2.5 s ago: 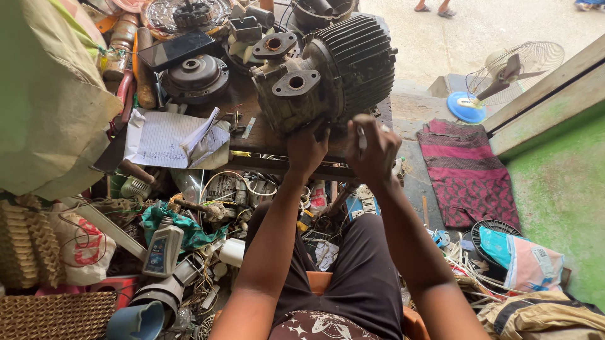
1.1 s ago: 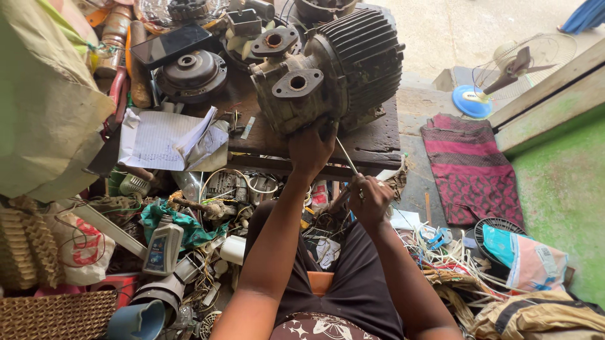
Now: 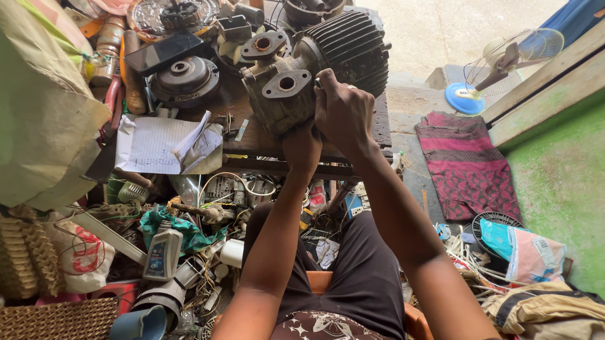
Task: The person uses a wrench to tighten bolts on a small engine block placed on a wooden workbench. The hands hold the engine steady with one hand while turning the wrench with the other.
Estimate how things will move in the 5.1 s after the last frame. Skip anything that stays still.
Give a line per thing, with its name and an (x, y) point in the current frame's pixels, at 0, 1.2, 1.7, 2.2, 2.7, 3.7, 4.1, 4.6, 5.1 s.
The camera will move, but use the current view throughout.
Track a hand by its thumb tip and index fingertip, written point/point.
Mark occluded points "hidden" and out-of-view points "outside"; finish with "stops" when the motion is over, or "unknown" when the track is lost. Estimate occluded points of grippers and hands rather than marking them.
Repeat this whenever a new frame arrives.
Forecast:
metal wrench: (319, 89) (339, 141) (325, 90) (342, 160) (341, 153) (341, 163) (336, 161) (316, 85) (341, 161)
right hand: (317, 86)/(322, 84) (341, 133)/(342, 136) (322, 85)/(328, 81) (348, 169)/(349, 178) (344, 156)/(347, 158) (344, 173)/(346, 184) (338, 170)/(341, 177) (315, 82)/(320, 77) (346, 172)/(348, 184)

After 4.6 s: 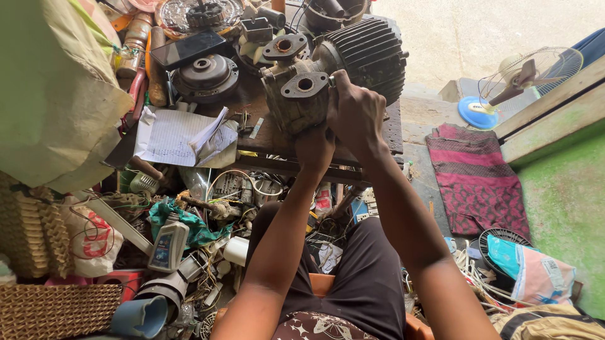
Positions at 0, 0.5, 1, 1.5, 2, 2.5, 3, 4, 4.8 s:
metal wrench: (332, 89) (351, 165) (349, 161) (334, 90) (348, 167) (347, 155) (339, 99) (351, 140) (344, 146)
right hand: (331, 86)/(336, 81) (355, 177)/(356, 188) (350, 170)/(353, 176) (333, 88)/(337, 85) (350, 180)/(352, 186) (349, 160)/(350, 163) (338, 98)/(342, 96) (352, 132)/(354, 134) (346, 140)/(349, 149)

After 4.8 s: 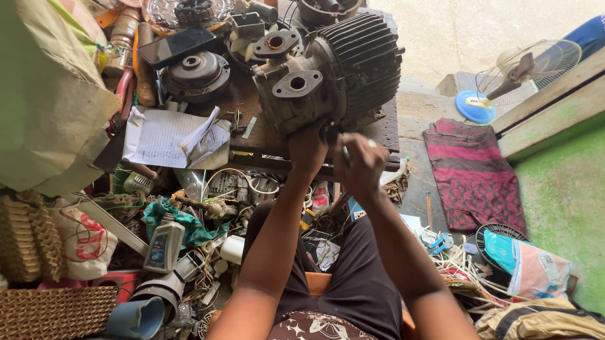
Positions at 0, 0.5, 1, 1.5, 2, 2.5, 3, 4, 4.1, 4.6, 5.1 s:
metal wrench: (339, 144) (339, 167) (335, 123) (347, 149) (334, 167) (336, 100) (346, 158) (344, 164) (339, 166) (348, 116) (334, 88)
left hand: (326, 127)/(328, 119) (337, 133)/(330, 118) (326, 133)/(327, 118) (331, 129)/(330, 119) (335, 133)/(328, 123) (331, 127)/(327, 116) (331, 130)/(329, 120) (340, 130)/(327, 123) (338, 132)/(327, 121) (332, 128)/(327, 120) (331, 126)/(325, 124)
right hand: (341, 139)/(344, 148) (338, 179)/(341, 179) (335, 107)/(335, 115) (351, 157)/(355, 155) (335, 191)/(335, 180) (331, 95)/(336, 98) (349, 165)/(349, 169) (347, 177)/(347, 172) (342, 182)/(343, 174) (342, 110)/(348, 113) (330, 87)/(336, 85)

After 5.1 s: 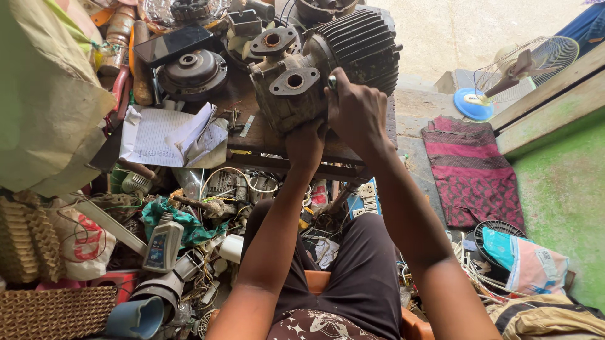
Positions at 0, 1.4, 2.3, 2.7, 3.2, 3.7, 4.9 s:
metal wrench: (332, 86) (349, 118) (345, 162) (340, 166) (345, 146) (342, 160) (345, 161)
right hand: (328, 85)/(334, 83) (342, 110)/(348, 115) (351, 170)/(352, 180) (346, 177)/(344, 186) (342, 130)/(344, 132) (340, 178)/(342, 165) (347, 176)/(350, 168)

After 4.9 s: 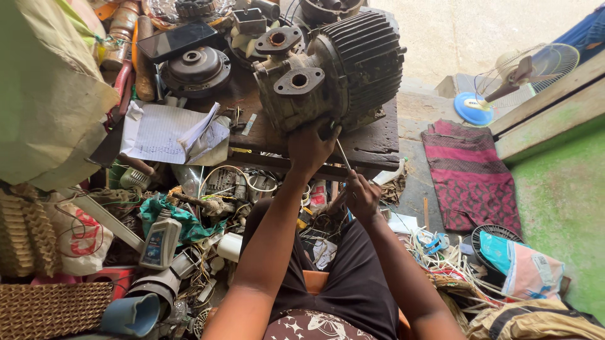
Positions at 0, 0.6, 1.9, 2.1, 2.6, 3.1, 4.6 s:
metal wrench: (346, 161) (353, 139) (344, 163) (339, 165) (348, 113) (346, 160) (348, 143)
right hand: (348, 177)/(350, 169) (350, 131)/(354, 134) (344, 176)/(348, 181) (340, 177)/(342, 182) (343, 106)/(349, 111) (351, 173)/(352, 184) (352, 136)/(354, 147)

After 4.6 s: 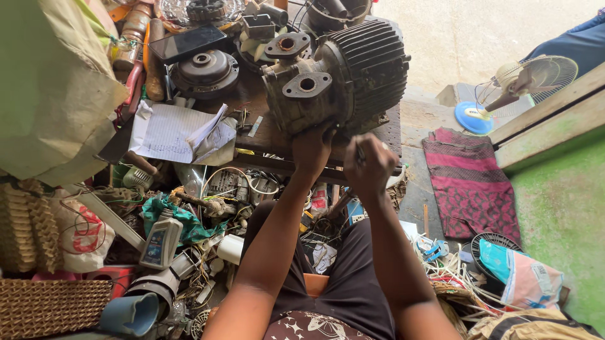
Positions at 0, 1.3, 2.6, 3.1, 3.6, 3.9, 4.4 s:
metal wrench: (352, 147) (339, 85) (347, 169) (349, 152) (356, 139) (351, 164) (350, 162)
right hand: (356, 141)/(357, 151) (336, 86)/(343, 76) (351, 182)/(351, 187) (352, 156)/(353, 164) (361, 122)/(361, 129) (357, 174)/(359, 193) (352, 169)/(353, 183)

